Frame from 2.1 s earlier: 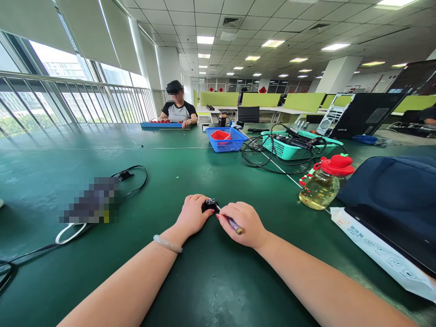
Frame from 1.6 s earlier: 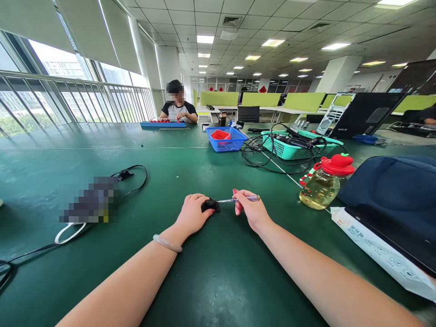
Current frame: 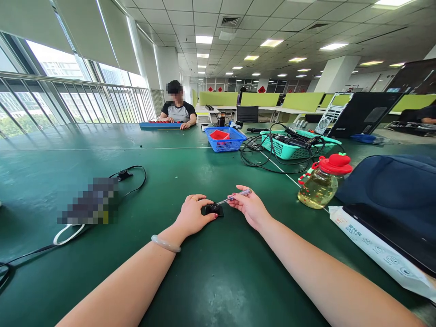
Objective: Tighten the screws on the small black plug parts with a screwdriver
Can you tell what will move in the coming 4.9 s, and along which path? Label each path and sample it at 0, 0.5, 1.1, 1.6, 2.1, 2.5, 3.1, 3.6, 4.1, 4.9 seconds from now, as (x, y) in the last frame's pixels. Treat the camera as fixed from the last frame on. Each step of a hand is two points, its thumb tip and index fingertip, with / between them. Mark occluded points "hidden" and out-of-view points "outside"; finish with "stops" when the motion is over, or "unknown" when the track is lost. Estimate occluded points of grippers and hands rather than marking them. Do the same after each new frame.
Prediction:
silver precision screwdriver: (234, 197) (237, 196) (235, 208) (238, 205) (235, 201) (225, 210) (239, 194) (234, 197) (227, 208) (231, 201)
small black pronged plug insert: (215, 206) (214, 206) (219, 226) (222, 232) stops
right hand: (232, 194)/(237, 187) (236, 194)/(241, 189) (234, 198)/(236, 190) (234, 194)/(237, 186) (228, 201)/(229, 191) (221, 212)/(213, 205) (239, 186)/(241, 189) (230, 194)/(230, 195) (223, 210)/(219, 203) (228, 203)/(228, 188)

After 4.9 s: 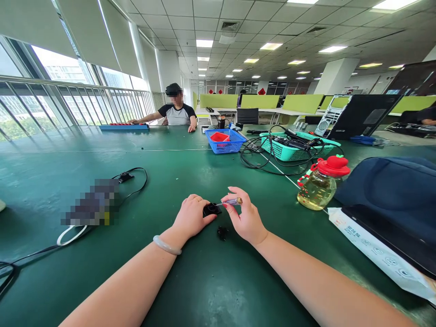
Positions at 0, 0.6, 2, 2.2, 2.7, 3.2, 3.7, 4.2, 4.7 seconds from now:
silver precision screwdriver: (230, 202) (229, 199) (240, 197) (242, 198) (241, 199) (237, 197) (236, 201) stops
black plug body: (212, 209) (214, 205) (225, 228) (218, 238) (102, 252) (91, 249) stops
flat black plug cover: hidden hidden hidden hidden hidden hidden hidden (64, 259) (58, 252)
left hand: (215, 216)/(211, 207) (214, 210)/(214, 200) (232, 236)/(231, 223) (220, 243)/(225, 233) (104, 256)/(118, 235) (88, 252)/(92, 230) (88, 248)/(95, 233) (78, 255)/(78, 239) (67, 249)/(74, 240)
right hand: (228, 204)/(227, 190) (225, 202)/(226, 189) (242, 189)/(249, 179) (244, 190)/(252, 180) (243, 190)/(251, 181) (238, 188)/(244, 180) stops

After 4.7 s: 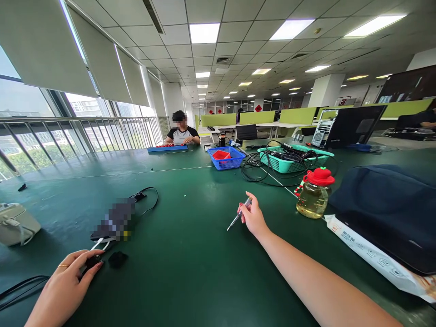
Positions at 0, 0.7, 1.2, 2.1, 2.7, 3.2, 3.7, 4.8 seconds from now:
small black pronged plug insert: hidden hidden hidden hidden hidden hidden (113, 252) (114, 265)
flat black plug cover: (92, 263) hidden hidden hidden hidden hidden hidden (93, 275)
left hand: (99, 260)/(103, 252) (124, 242)/(133, 234) (119, 245)/(123, 240) (117, 243)/(118, 240) (125, 249)/(126, 237) (118, 245)/(123, 234) (119, 256)/(122, 244) (101, 248)/(100, 236)

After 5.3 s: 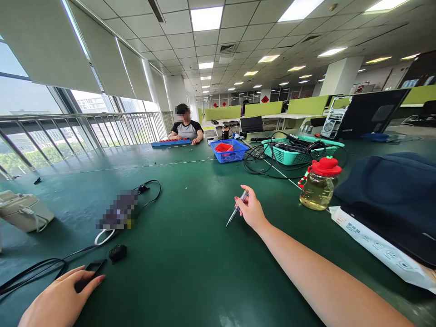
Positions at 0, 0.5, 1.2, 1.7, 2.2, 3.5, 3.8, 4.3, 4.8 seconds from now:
silver precision screwdriver: (236, 209) (236, 209) (237, 209) (238, 210) (240, 209) (225, 236) stops
black plug body: (118, 254) (118, 254) (122, 251) (116, 255) (119, 249) (213, 214) stops
flat black plug cover: (97, 250) (95, 241) (117, 249) (118, 247) (119, 246) hidden hidden hidden hidden
right hand: (236, 197)/(239, 188) (236, 198)/(239, 188) (236, 197)/(240, 188) (236, 198)/(241, 188) (238, 196)/(244, 186) (212, 242)/(223, 239) (212, 245)/(224, 238) (214, 236)/(224, 238) (213, 240)/(221, 236)

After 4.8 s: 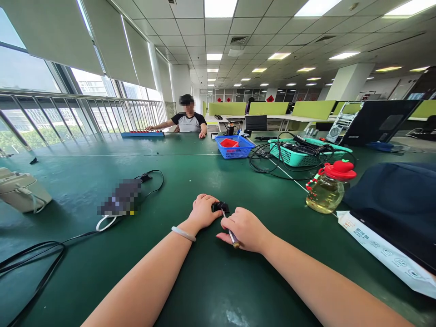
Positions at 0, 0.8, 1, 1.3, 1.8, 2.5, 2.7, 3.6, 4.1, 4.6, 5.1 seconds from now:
silver precision screwdriver: (231, 232) (230, 232) (233, 229) (240, 216) (236, 228) (236, 227) (236, 226) (241, 214) (246, 199) (248, 199) (235, 223)
right hand: (219, 233)/(227, 230) (220, 234)/(229, 231) (223, 225)/(229, 228) (230, 213)/(234, 220) (227, 224)/(233, 229) (227, 223)/(233, 227) (226, 223)/(232, 227) (231, 213)/(236, 218) (244, 197)/(239, 197) (247, 195)/(243, 198) (230, 224)/(227, 221)

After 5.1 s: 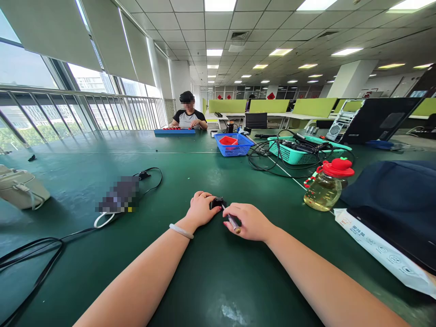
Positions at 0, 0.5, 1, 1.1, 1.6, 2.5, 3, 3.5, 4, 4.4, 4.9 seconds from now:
silver precision screwdriver: (232, 221) (230, 220) (228, 220) (229, 219) (232, 217) (239, 200) (244, 196) (242, 198) (239, 202) (233, 210) (241, 200)
small black pronged plug insert: (219, 200) (219, 200) (221, 202) (221, 201) (222, 202) (220, 199) (225, 189) stops
right hand: (227, 222)/(224, 219) (226, 220)/(223, 220) (225, 220)/(222, 220) (225, 218)/(222, 219) (227, 213)/(225, 216) (236, 197)/(232, 201) (242, 190)/(238, 196) (238, 193)/(235, 200) (235, 202)/(232, 208) (227, 210)/(223, 214) (235, 198)/(231, 203)

